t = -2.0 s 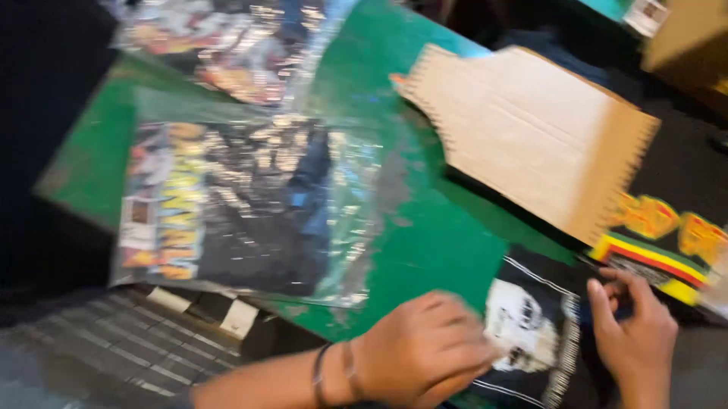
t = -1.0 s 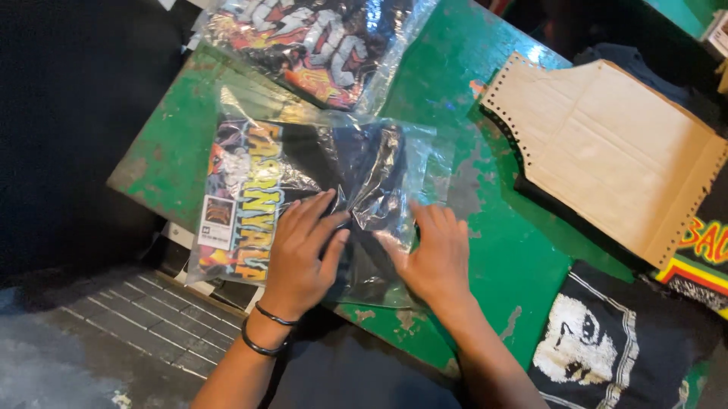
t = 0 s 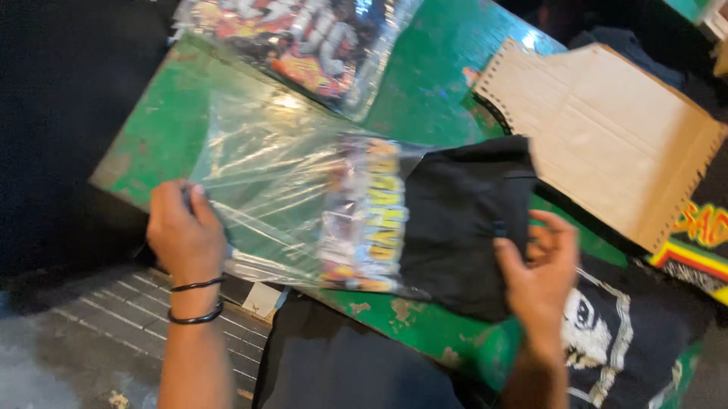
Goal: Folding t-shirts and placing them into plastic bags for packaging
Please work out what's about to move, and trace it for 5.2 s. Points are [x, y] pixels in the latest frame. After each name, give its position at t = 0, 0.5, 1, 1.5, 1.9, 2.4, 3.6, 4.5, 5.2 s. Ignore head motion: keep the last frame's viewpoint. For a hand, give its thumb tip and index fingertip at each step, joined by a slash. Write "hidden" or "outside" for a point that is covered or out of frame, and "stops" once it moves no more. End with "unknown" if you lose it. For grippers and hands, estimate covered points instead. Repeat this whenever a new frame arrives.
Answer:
black t-shirt with yellow RASANYALA print: [430, 222] [468, 231] [607, 320] [611, 323] [622, 318] [623, 324] hidden [620, 310] outside
small loose hang tag card: [339, 233] [396, 251] [449, 267] stops
black t-shirt with white face print: [626, 329] [626, 329] [626, 329] [626, 329] [626, 329] [605, 403] [598, 321] [622, 369] [605, 376]
left hand: [194, 191]/[191, 190] [436, 230]/[439, 178] [442, 227]/[439, 176] [531, 275]/[530, 237] [527, 355]/[565, 338] [547, 345]/[579, 315] [549, 305]/[571, 260] [585, 302]/[584, 315] [676, 320]/[692, 317]
right hand: [500, 243]/[533, 213] [525, 253]/[547, 245] [682, 368]/[727, 364] [685, 365]/outside [585, 390]/[641, 368] [671, 391]/[668, 386] [631, 319]/[661, 300] [655, 342]/outside outside

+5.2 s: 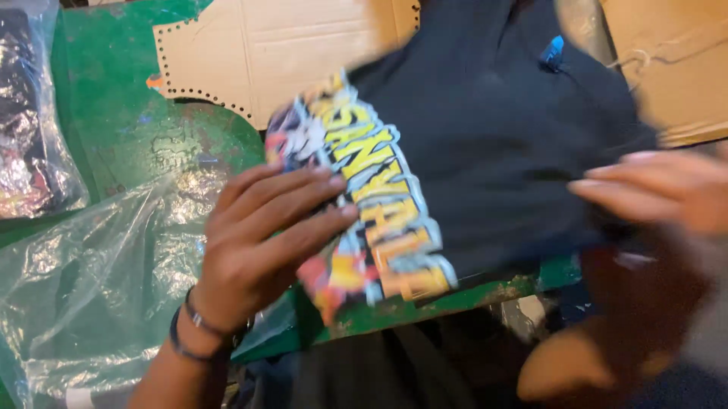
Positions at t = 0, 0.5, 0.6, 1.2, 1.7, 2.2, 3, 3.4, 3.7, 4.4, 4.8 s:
black t-shirt with yellow RASANYALA print: [455, 170] [416, 149] [406, 147] stops
clear plastic bag with white sticker: [119, 290] [119, 290] [119, 290] [164, 282] [158, 285] [178, 274] [183, 251] [183, 242] stops
small loose hang tag card: [254, 275] [254, 275] [254, 275] [254, 275] [279, 263] [328, 228] [477, 212] [535, 229] [500, 246] [473, 216] [468, 212]
left hand: [321, 232]/[351, 211] [359, 260]/[359, 215] [319, 265]/[314, 224] [127, 309]/[99, 292] [241, 289]/[223, 248] [269, 254]/[258, 218] [303, 240]/[293, 209] [454, 253]/[463, 214] [505, 257]/[512, 249] [481, 222]/[478, 224] [479, 218]/[480, 217]
right hand: [570, 214]/[573, 188] [438, 196]/[457, 154] [402, 202]/[422, 162] [246, 263]/[234, 234] [291, 266]/[287, 247] [328, 237]/[332, 200] [492, 218]/[514, 214] [556, 236]/[565, 231] [517, 239]/[521, 233] [559, 209]/[573, 198] [516, 206]/[526, 189]

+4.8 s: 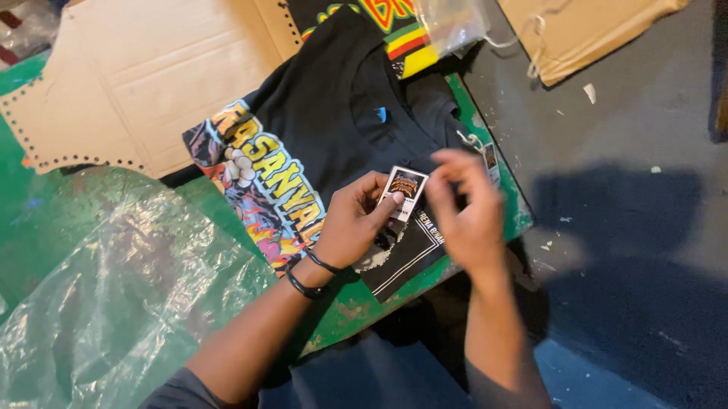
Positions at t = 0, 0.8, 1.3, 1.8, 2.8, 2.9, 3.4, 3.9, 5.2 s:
clear plastic bag with white sticker: [125, 301] [125, 301] [125, 301] [140, 345] [174, 309] [182, 302] [141, 307] [132, 323] [171, 371]
small loose hang tag card: [402, 193] [346, 139] outside stops
narrow folded clear plastic bag: [452, 25] [452, 25] [452, 25] [452, 25] [452, 25] [452, 25] [297, 32] [160, 292] [165, 328]
left hand: [407, 199]/[408, 197] [301, 224]/[299, 211] [295, 235]/[295, 219] [61, 313]/[29, 290] [69, 297]/[38, 290] [88, 289]/[51, 276] [105, 275]/[53, 240] [85, 308]/[1, 295] [73, 390]/[39, 365]
right hand: [435, 177]/[440, 157] [350, 162]/[351, 158] [315, 135]/[322, 108] [201, 306]/[183, 278] [323, 131]/[328, 116] [385, 68]/[399, 40] [319, 153]/[329, 165] [230, 354]/[214, 357] [223, 240]/[193, 201]

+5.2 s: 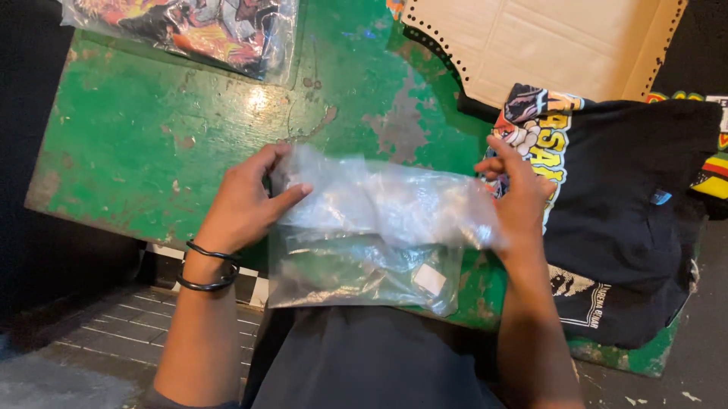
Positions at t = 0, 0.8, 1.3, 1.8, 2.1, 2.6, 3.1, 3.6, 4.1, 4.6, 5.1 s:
clear plastic bag with white sticker: [370, 239] [367, 235] [348, 238] [330, 229] [342, 235] [370, 232] stops
narrow folded clear plastic bag: [387, 204] [374, 208] [366, 203] [350, 192] [356, 197] [268, 162] stops
bagged AC/DC t-shirt: [188, 28] [188, 28] [188, 28] [188, 28] outside [293, 63] [302, 145] [366, 151] [388, 151] [384, 149] [378, 138]
left hand: [303, 189]/[292, 150] [307, 242]/[261, 176] [298, 204]/[277, 151] [219, 56]/[171, 61] [204, 19]/[185, 45] [280, 102]/[259, 82] [275, 195]/[236, 171] [278, 189]/[242, 142] [424, 180]/[423, 142] [404, 163]/[407, 152] [367, 148]/[367, 146]
right hand: [474, 183]/[496, 140] [433, 277]/[472, 239] [447, 234]/[470, 249] [416, 246]/[424, 193] [380, 258]/[377, 219] [383, 247]/[381, 198] [415, 134]/[419, 134] [467, 242]/[466, 240] [479, 201]/[488, 196] [474, 164]/[474, 154] [431, 182]/[434, 165]

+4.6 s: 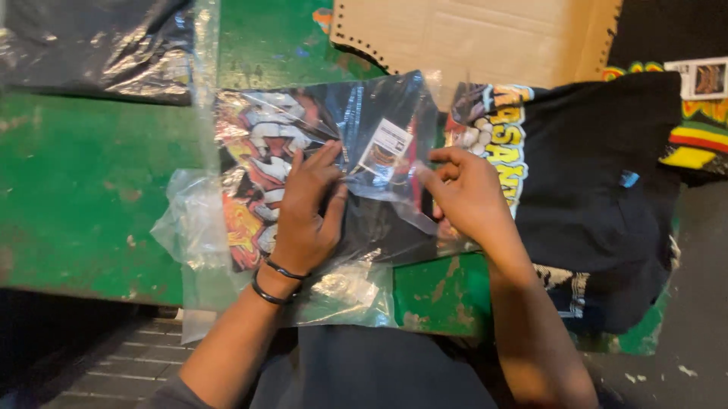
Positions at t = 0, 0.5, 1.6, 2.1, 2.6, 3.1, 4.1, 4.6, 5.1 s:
bagged AC/DC t-shirt: [328, 173] [311, 167] [324, 182] [330, 182] [285, 207] [305, 230] outside outside outside
left hand: [346, 187]/[346, 176] [299, 182]/[301, 178] [244, 170]/[186, 129] [256, 146]/[237, 134] [208, 161]/[209, 159] [150, 226]/[174, 199] outside outside outside
right hand: [424, 172]/[425, 160] [378, 202]/[377, 185] [431, 188]/[432, 178] [449, 183]/[452, 182] [381, 305]/[359, 303] [378, 270]/[384, 233] [146, 4]/outside [193, 53]/outside [167, 53]/outside

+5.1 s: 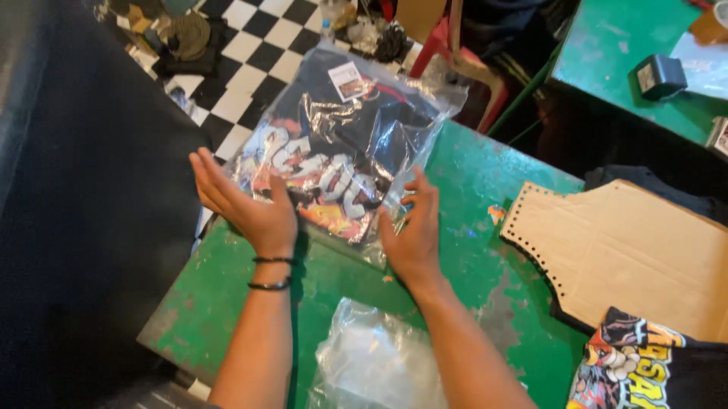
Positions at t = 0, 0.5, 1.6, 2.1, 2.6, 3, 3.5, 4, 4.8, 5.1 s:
clear plastic bag with white sticker: [375, 364] [375, 364] [375, 364] outside outside [486, 326] [486, 340] [461, 331] [430, 278] [431, 262]
narrow folded clear plastic bag: [381, 347] [381, 347] [381, 347] [436, 375] [446, 340] [496, 291] [504, 304] [487, 292] [424, 228] [417, 203]
bagged AC/DC t-shirt: [339, 148] [331, 155] [331, 155] [331, 155] [331, 155] [331, 155] [337, 148] [336, 128] stops
left hand: [276, 174]/[216, 153] [348, 199]/[342, 167] [411, 306]/[405, 291] [389, 397]/[409, 362] [426, 405]/[441, 361] [459, 400]/[455, 347] [403, 263]/[396, 231] [339, 187]/[337, 184] [321, 180]/[321, 179] [322, 184]/[320, 181]
right hand: [381, 210]/[416, 169] [364, 224]/[371, 187] [416, 189]/[419, 172] [442, 235]/[445, 217] [502, 378]/[501, 368] [516, 372]/[532, 336] [513, 369]/[536, 334] [491, 323]/[496, 310] [461, 221]/[442, 214] [393, 249]/[384, 208]

